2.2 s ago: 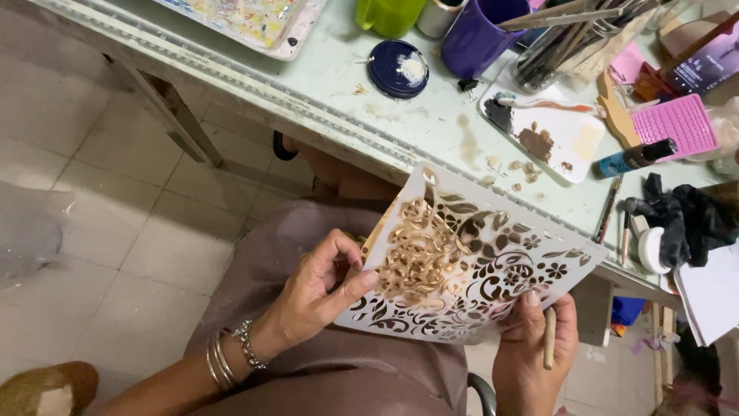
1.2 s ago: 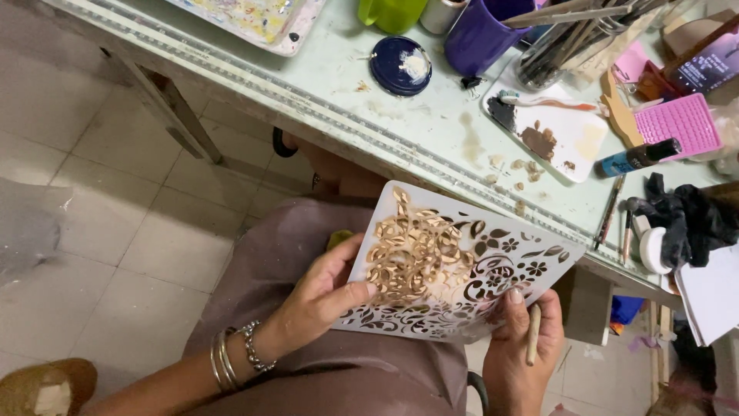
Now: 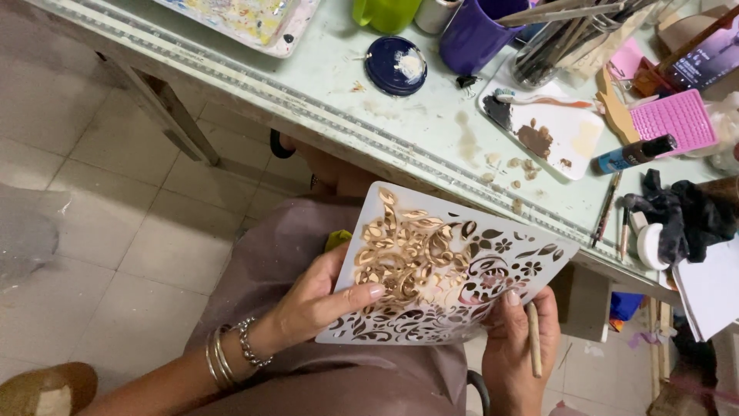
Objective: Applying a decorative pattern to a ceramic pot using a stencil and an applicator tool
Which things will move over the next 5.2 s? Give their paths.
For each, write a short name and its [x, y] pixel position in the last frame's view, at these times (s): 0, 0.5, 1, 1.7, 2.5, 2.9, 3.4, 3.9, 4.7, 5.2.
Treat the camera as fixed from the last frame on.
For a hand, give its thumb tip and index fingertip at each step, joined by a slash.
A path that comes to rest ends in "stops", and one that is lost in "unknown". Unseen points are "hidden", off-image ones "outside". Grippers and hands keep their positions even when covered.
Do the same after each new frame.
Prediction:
white floral stencil sheet: [442, 268] [443, 267] [444, 266] [443, 272] [443, 258] [434, 251] [437, 256] stops
wooden-handled stencil brush: [535, 334] [531, 339] [528, 334] [529, 332] [454, 341] [441, 343] [439, 345] stops
left hand: [382, 288]/[396, 256] [380, 284]/[393, 254] [382, 285]/[391, 252] [383, 284]/[399, 257] [382, 278]/[396, 251] [381, 285]/[393, 240] [386, 283]/[408, 257] stops
right hand: [511, 296]/[510, 287] [511, 297]/[509, 284] [511, 297]/[509, 285] [509, 292]/[510, 296] [419, 318]/[439, 320] [412, 330]/[416, 323] [401, 321]/[417, 324] [397, 320]/[411, 325] [396, 319]/[410, 324] [400, 323]/[411, 328]

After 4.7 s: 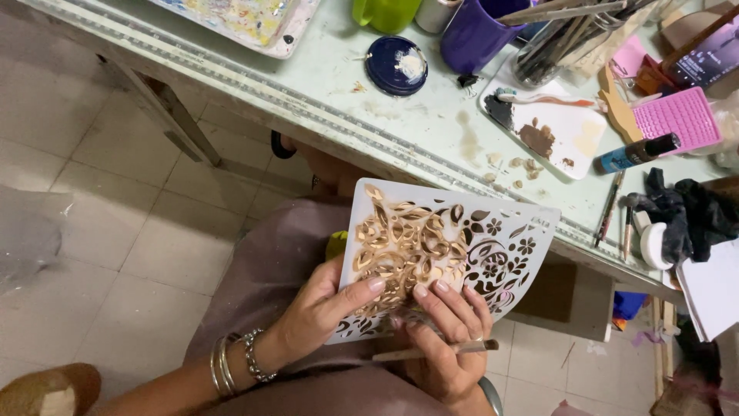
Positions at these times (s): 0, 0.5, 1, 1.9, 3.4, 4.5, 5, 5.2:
white floral stencil sheet: [439, 259] [440, 259] [438, 263] [434, 261] [430, 260] [434, 263] [415, 256] [411, 248]
wooden-handled stencil brush: [435, 351] [436, 350] [434, 351] [429, 347] [443, 338] [444, 321] [419, 284] [417, 279]
beige craft piece: [408, 251] [409, 251] [406, 254] [399, 247] [399, 255] [408, 255] [393, 253] [391, 245]
left hand: [382, 280]/[405, 256] [383, 283]/[404, 255] [377, 295]/[404, 269] [373, 288]/[396, 257] [392, 269]/[402, 252] [384, 269]/[398, 250] [379, 244]/[391, 236] [377, 241]/[382, 233]
right hand: [397, 320]/[411, 324] [401, 324]/[412, 329] [393, 323]/[407, 327] [396, 332]/[403, 327] [415, 321]/[418, 316] [400, 312]/[418, 294] [390, 282]/[401, 270] [390, 275]/[400, 264]

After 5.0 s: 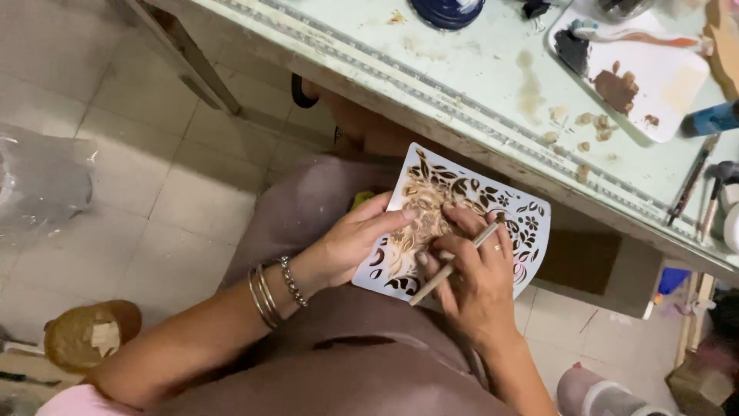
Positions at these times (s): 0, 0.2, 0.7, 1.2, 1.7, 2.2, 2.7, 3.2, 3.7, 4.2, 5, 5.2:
white floral stencil sheet: [454, 230] [449, 219] [448, 210] [449, 215] stops
beige craft piece: [427, 224] [426, 214] [424, 208] [425, 210] stops
left hand: [412, 214]/[425, 203] [410, 210]/[415, 200] [397, 226]/[375, 239] [397, 228]/[372, 242] [399, 232]/[374, 242] [400, 235]/[375, 244] stops

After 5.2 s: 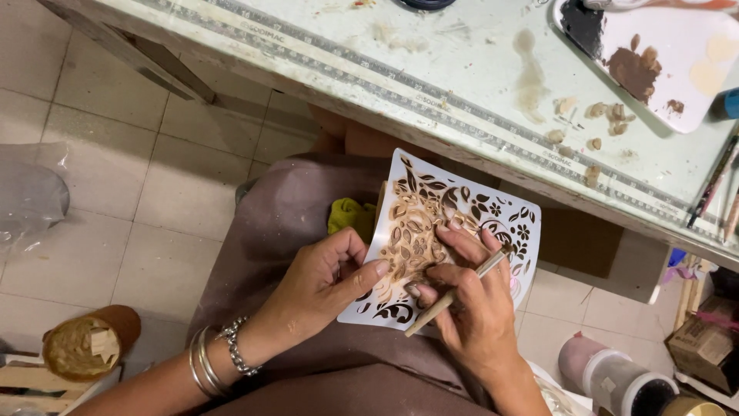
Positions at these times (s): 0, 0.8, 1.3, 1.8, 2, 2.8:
white floral stencil sheet: [443, 243] [443, 241] [444, 240] [458, 251] [459, 264] [456, 280]
wooden-handled stencil brush: [458, 291] [462, 296] [454, 296] [508, 323] [596, 320] [617, 328]
beige craft piece: [416, 237] [416, 238] [418, 236] [427, 245] [426, 253] [422, 260]
left hand: [385, 269]/[356, 279] [384, 268]/[364, 263] [408, 260]/[414, 250] [415, 271]/[404, 287] [407, 289]/[395, 303] [400, 310]/[403, 289]
right hand: [420, 290]/[434, 276] [416, 293]/[434, 279] [412, 287]/[431, 276] [454, 304]/[475, 292] [532, 292]/[575, 289] [552, 295]/[601, 314]

